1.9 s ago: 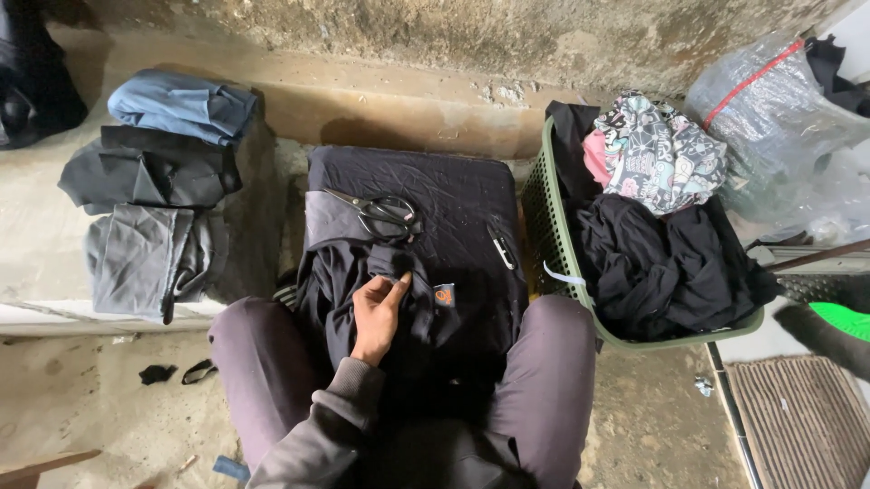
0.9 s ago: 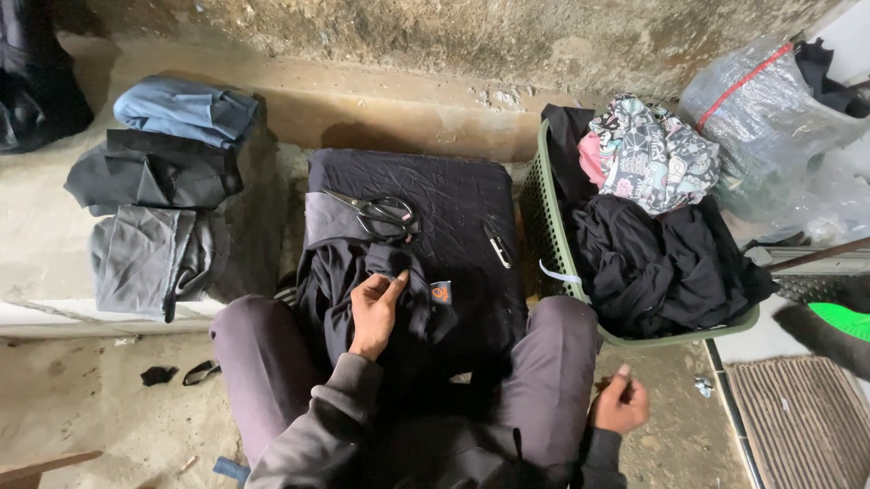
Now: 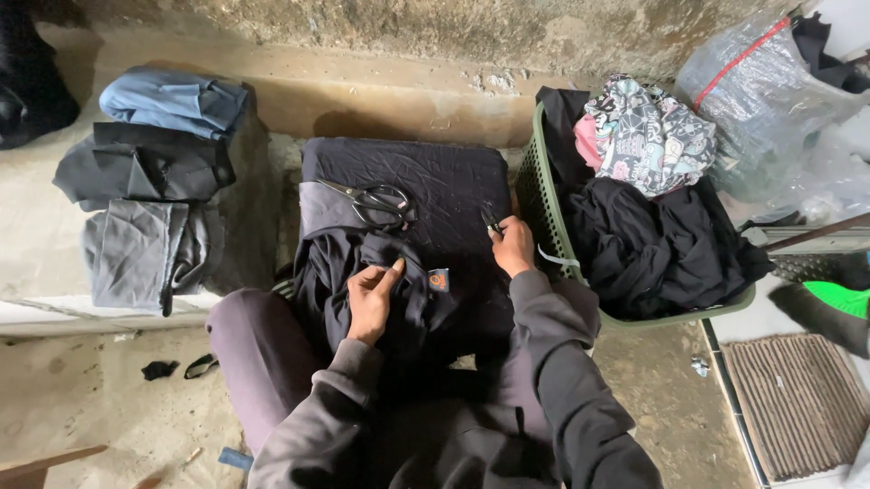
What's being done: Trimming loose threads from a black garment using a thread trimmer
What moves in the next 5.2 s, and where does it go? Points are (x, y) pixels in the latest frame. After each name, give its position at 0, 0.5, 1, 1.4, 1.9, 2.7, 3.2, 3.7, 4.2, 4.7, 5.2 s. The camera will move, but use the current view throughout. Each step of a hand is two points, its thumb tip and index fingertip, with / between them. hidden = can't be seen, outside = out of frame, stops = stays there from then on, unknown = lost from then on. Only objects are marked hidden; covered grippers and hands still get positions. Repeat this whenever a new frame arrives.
black garment with orange logo tag: (378, 295) (374, 286) (420, 249) (417, 226) (431, 218) (437, 196) (438, 202) stops
small metal thread trimmer: (493, 227) (506, 207) (515, 184) (506, 169) (520, 160) (491, 151) stops
left hand: (400, 264)/(396, 282) (412, 245)/(414, 256) (462, 188)/(460, 189) (461, 164)/(456, 174) (472, 154)/(443, 172) (456, 144)/(447, 157) (463, 154)/(456, 151) stops
right hand: (490, 232)/(501, 228) (504, 211)/(505, 209) (463, 191)/(477, 155) (465, 155)/(476, 151) (493, 148)/(496, 161) (499, 162)/(496, 141) (491, 167)/(487, 151) (493, 165)/(488, 154) (491, 165)/(488, 158) (492, 164)/(487, 157) (494, 162)/(483, 168)

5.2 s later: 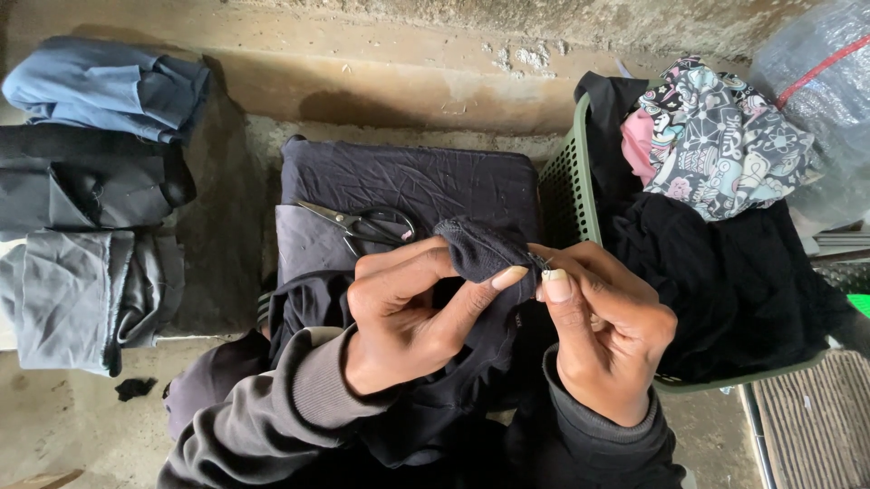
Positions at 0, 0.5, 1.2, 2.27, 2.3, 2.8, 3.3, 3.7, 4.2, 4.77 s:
black garment with orange logo tag: (462, 360) (462, 360) (461, 359) (461, 359) (461, 359) (459, 346) (453, 334) (445, 341) (445, 341) (437, 336)
small metal thread trimmer: (546, 266) (545, 265) (544, 265) (543, 262) (543, 262) (585, 243) (585, 300) (522, 376) (601, 295) (599, 286)
left hand: (513, 272)/(498, 268) (514, 273)/(504, 266) (513, 271)/(502, 267) (514, 271)/(501, 268) (514, 271)/(502, 268) (490, 246)/(474, 260) (468, 220)/(456, 211) (498, 266)/(477, 210) (494, 278)/(483, 205) (462, 261)/(474, 202)
right hand: (554, 274)/(530, 266) (555, 269)/(535, 264) (555, 272)/(541, 249) (553, 268)/(542, 260) (554, 268)/(542, 261) (598, 249)/(567, 257) (515, 310)/(544, 282) (500, 295)/(506, 301) (547, 263)/(552, 244) (517, 252)/(534, 266)

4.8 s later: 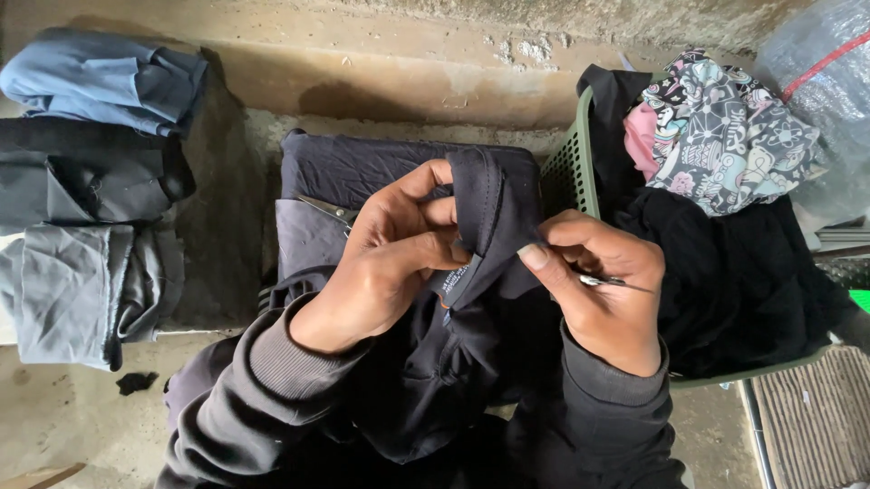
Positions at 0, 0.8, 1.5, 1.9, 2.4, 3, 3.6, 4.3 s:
black garment with orange logo tag: (442, 333) (456, 329) (443, 339) (430, 377) outside (479, 480) (433, 463) (454, 444)
small metal thread trimmer: (605, 283) (607, 222) (766, 195) (730, 197) (596, 446) (710, 455) (568, 404) outside
left hand: (467, 257)/(479, 198) (428, 296)/(504, 259) (395, 344)/(342, 319) (352, 427)/(348, 415) outside/(473, 423) (477, 481)/(478, 347) (452, 373)/(389, 338) (417, 329)/(391, 273)
right hand: (522, 248)/(538, 263) (550, 238)/(543, 224) (727, 155)/(718, 146) (691, 155)/(676, 156) (514, 454)/(559, 424) (609, 413)/(609, 417) (490, 419)/(509, 395) (573, 460)/(584, 455)

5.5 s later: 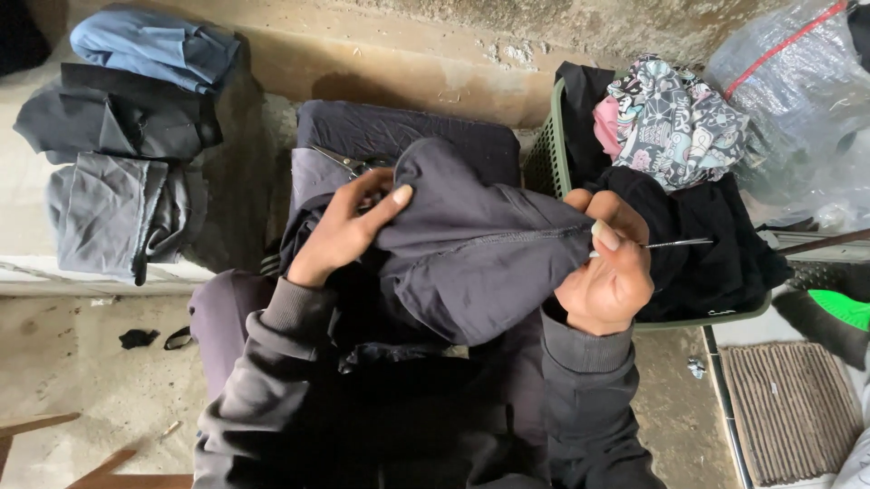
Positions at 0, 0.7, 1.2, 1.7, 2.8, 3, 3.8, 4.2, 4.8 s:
black garment with orange logo tag: (449, 258) (440, 266) (422, 277) (413, 282) (456, 303) (451, 303) (479, 192) (437, 201) (422, 231)
small metal thread trimmer: (659, 244) (624, 275) (540, 260) (503, 265) (698, 263) (738, 270) outside (697, 104) (601, 175)
left hand: (418, 194)/(410, 188) (408, 180)/(417, 166) (411, 195)/(417, 175) (413, 189)/(419, 172) (437, 276)/(423, 247) (414, 282)/(393, 258) (354, 193)/(352, 175) (389, 119)/(366, 151) (461, 161)/(417, 184)
right hand: (593, 233)/(594, 245) (570, 291)/(582, 294) (476, 248)/(485, 217) (449, 264)/(458, 251) (570, 300)/(592, 236) (588, 303)/(625, 241) (776, 116)/(819, 44) (626, 102)/(619, 78) (514, 174)/(513, 171)

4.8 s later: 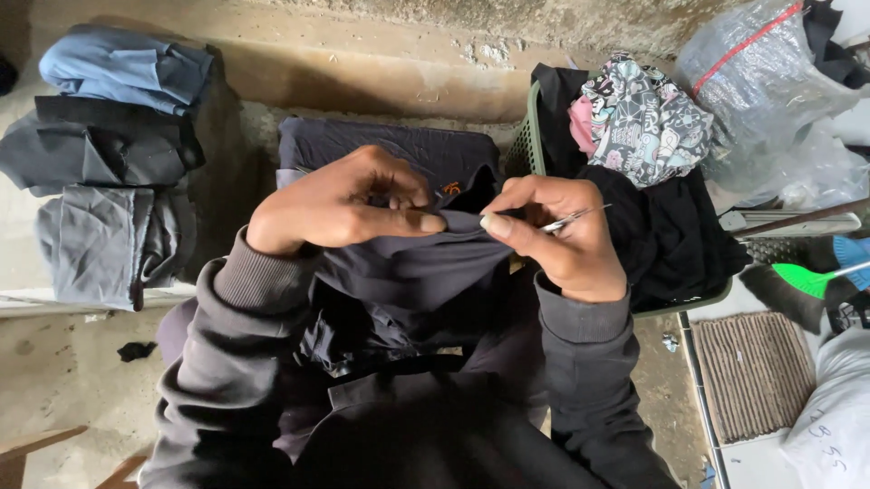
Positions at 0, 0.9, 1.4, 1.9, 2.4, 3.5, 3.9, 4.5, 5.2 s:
black garment with orange logo tag: (408, 278) (414, 258) (412, 261) (394, 276) (413, 286) (390, 275) (394, 271) (405, 272) (391, 273)
small metal thread trimmer: (564, 221) (674, 208) (663, 182) (553, 235) (542, 249) (500, 275) (511, 257) (583, 267) (502, 271)
left hand: (440, 219)/(401, 239) (321, 249)/(359, 189) (342, 241)/(366, 197) (382, 211)/(390, 196) (451, 207)/(456, 206) (358, 224)/(383, 232) (325, 215)/(347, 221) (325, 212)/(324, 205) (430, 228)/(424, 220)
right hand: (488, 221)/(487, 216) (608, 193)/(600, 194) (605, 161)/(602, 167) (499, 225)/(490, 183) (469, 238)/(484, 260) (452, 261)/(453, 237) (463, 260)/(470, 257) (512, 253)/(527, 252) (451, 256)/(466, 198)

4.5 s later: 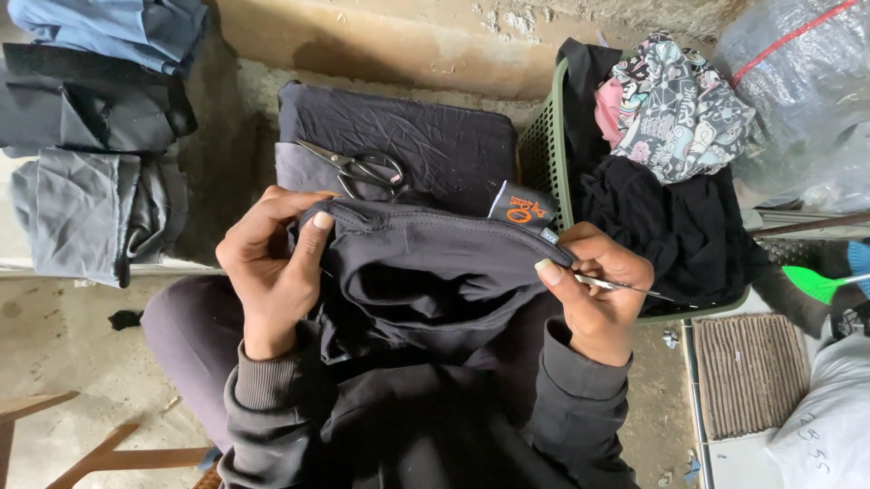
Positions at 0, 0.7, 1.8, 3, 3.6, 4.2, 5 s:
black garment with orange logo tag: (415, 278) (400, 281) (433, 288) (404, 296) (393, 299) (388, 300) (387, 304)
small metal thread trimmer: (614, 285) (523, 283) (721, 285) (553, 296) (543, 277) (528, 324) (528, 322)
left hand: (328, 206)/(326, 199) (448, 237)/(444, 227) (460, 267)/(447, 248) (374, 243)/(391, 245) (440, 278)/(447, 263) (444, 280)/(450, 269) (450, 283)/(439, 247)
right hand: (535, 262)/(552, 262) (467, 262)/(488, 197) (652, 246)/(673, 214) (509, 263)/(513, 231) (471, 236)/(468, 247) (454, 275)/(466, 250) (460, 267)/(463, 261)

